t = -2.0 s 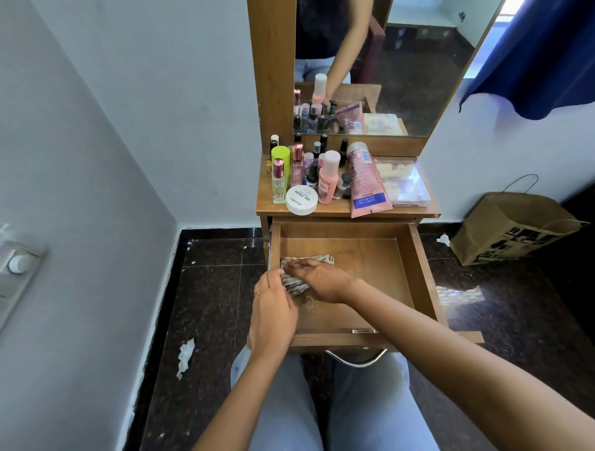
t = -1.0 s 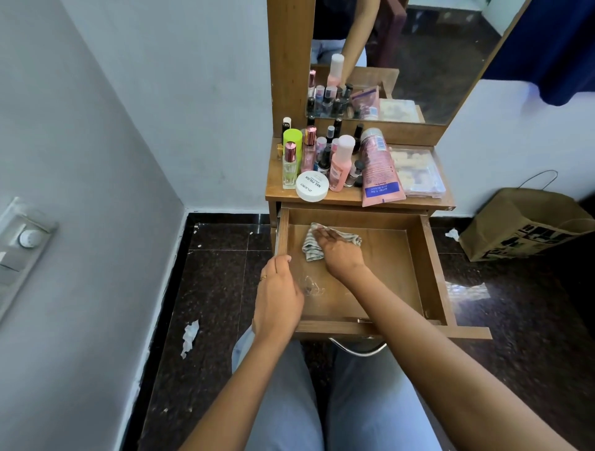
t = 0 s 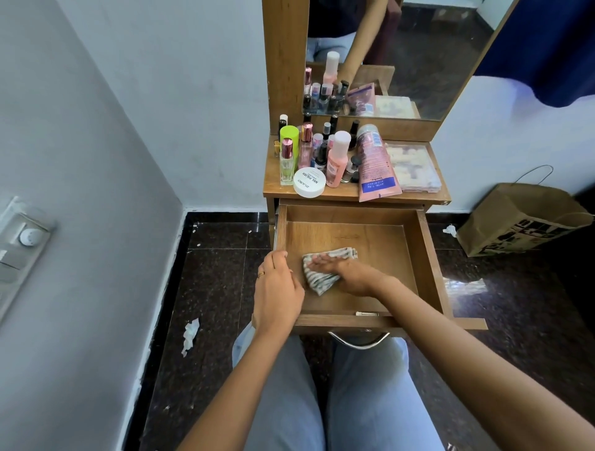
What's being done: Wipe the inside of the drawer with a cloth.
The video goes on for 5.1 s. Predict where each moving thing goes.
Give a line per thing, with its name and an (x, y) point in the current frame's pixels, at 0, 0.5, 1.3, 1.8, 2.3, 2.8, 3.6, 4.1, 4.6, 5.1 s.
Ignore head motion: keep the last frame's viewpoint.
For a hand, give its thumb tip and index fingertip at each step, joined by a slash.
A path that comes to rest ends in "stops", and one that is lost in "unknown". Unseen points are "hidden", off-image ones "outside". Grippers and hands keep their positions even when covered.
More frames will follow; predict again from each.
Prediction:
striped checked cloth: (325, 269) (348, 264) (369, 276) (310, 267) (307, 262) (307, 261) (313, 286) (328, 279) (329, 288) (307, 296)
left hand: (288, 271)/(285, 253) (302, 266)/(291, 254) (280, 275)/(277, 257) (279, 274)/(278, 256) (273, 276)/(270, 256) stops
right hand: (334, 279)/(311, 261) (357, 275)/(332, 253) (391, 282)/(355, 266) (316, 275)/(296, 264) (309, 269)/(292, 257) (316, 264)/(290, 261) (327, 295)/(305, 291) (341, 283)/(317, 277) (345, 288)/(315, 283) (321, 291)/(295, 291)

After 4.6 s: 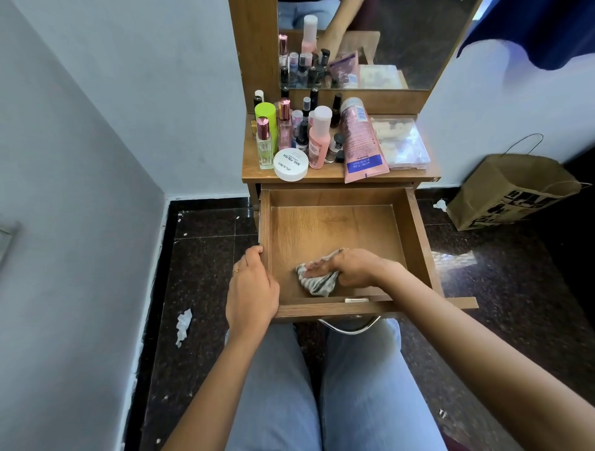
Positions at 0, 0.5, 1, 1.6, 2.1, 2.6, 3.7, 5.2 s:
striped checked cloth: (318, 275) (295, 284) (300, 286) (313, 287) (326, 285) (355, 249) (297, 286) (378, 223)
right hand: (335, 274)/(303, 270) (309, 279)/(283, 281) (311, 281)/(294, 289) (324, 290)/(311, 291) (332, 286)/(316, 291) (356, 251)/(347, 247) (308, 279)/(296, 285) (370, 227)/(380, 215)

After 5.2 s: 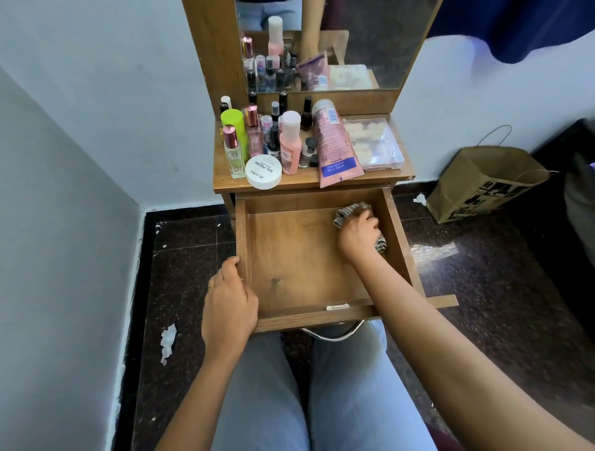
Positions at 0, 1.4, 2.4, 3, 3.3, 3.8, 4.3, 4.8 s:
striped checked cloth: (358, 224) (364, 279) (279, 238) (284, 295) (305, 291) (292, 295) (375, 284) (380, 285)
right hand: (350, 229)/(359, 216) (367, 271)/(376, 280) (285, 246)/(284, 242) (283, 293)/(281, 298) (309, 290)/(306, 298) (296, 299)/(302, 304) (376, 285)/(382, 283) (368, 273)/(372, 265)

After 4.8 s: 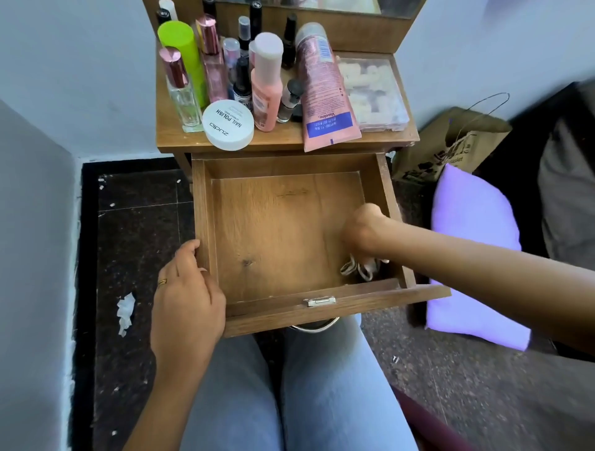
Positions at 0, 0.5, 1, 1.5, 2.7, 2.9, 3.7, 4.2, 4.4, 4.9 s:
striped checked cloth: (364, 267) (374, 264) (339, 271) (246, 281) (229, 209) (246, 260) (210, 300) (335, 219) (393, 190) (380, 172)
left hand: (200, 273)/(194, 244) (199, 273)/(193, 245) (200, 273)/(193, 243) (199, 273)/(191, 241) (189, 264)/(185, 237) (168, 262)/(169, 239) (128, 270)/(139, 242) (211, 251)/(195, 233) (217, 255)/(200, 236) (215, 258)/(199, 239)
right hand: (353, 254)/(357, 243) (354, 259)/(370, 262) (313, 272)/(331, 277) (230, 266)/(236, 272) (221, 222)/(225, 193) (241, 255)/(243, 258) (223, 305)/(206, 311) (343, 220)/(331, 220) (400, 207)/(400, 195) (398, 197)/(385, 167)

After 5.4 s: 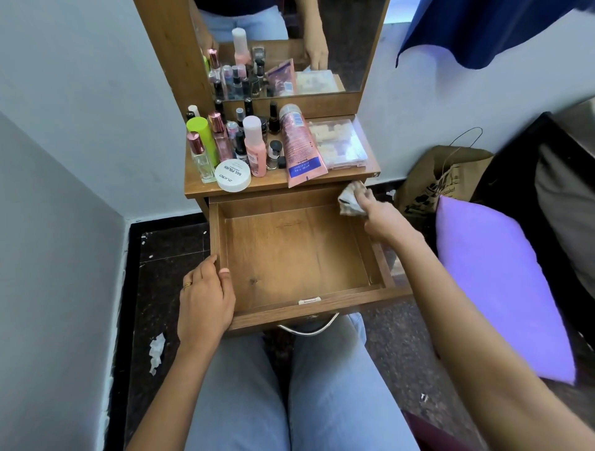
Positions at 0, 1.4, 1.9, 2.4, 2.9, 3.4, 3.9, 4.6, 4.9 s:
striped checked cloth: (352, 201) (349, 280) (362, 280) (329, 284) (308, 221) (261, 240) (245, 264) (340, 282) (376, 263)
right hand: (375, 219)/(358, 187) (352, 266)/(353, 275) (370, 260)/(370, 265) (338, 270)/(335, 278) (324, 226)/(322, 222) (277, 234)/(275, 235) (254, 269)/(248, 260) (340, 269)/(333, 269) (348, 271)/(349, 273)

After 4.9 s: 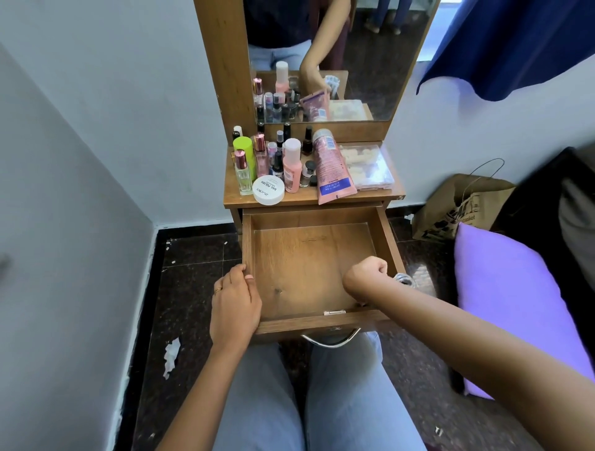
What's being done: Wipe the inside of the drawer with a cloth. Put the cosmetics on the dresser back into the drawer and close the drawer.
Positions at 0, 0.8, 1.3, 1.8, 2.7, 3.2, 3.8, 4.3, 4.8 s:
striped checked cloth: (398, 282) (400, 258) (421, 179) (415, 149) (400, 136) (421, 158) (382, 146) (374, 153) (378, 152)
clear flat plastic box: (365, 167) (365, 167) (365, 167) (365, 167) (376, 167) (391, 191) (385, 230) (353, 245) (333, 246)
left hand: (247, 277)/(244, 267) (253, 275)/(246, 265) (325, 256)/(321, 245) (375, 203)/(368, 201) (380, 191)/(367, 186) (397, 202)/(385, 208) (387, 247)/(375, 241) (356, 263)/(346, 256) (339, 266)/(328, 260)
right hand: (370, 288)/(371, 290) (395, 246)/(394, 247) (423, 183)/(419, 179) (415, 154)/(412, 149) (403, 137)/(410, 123) (425, 162)/(430, 150) (386, 152)/(384, 147) (382, 153)/(385, 157) (353, 258)/(353, 265)

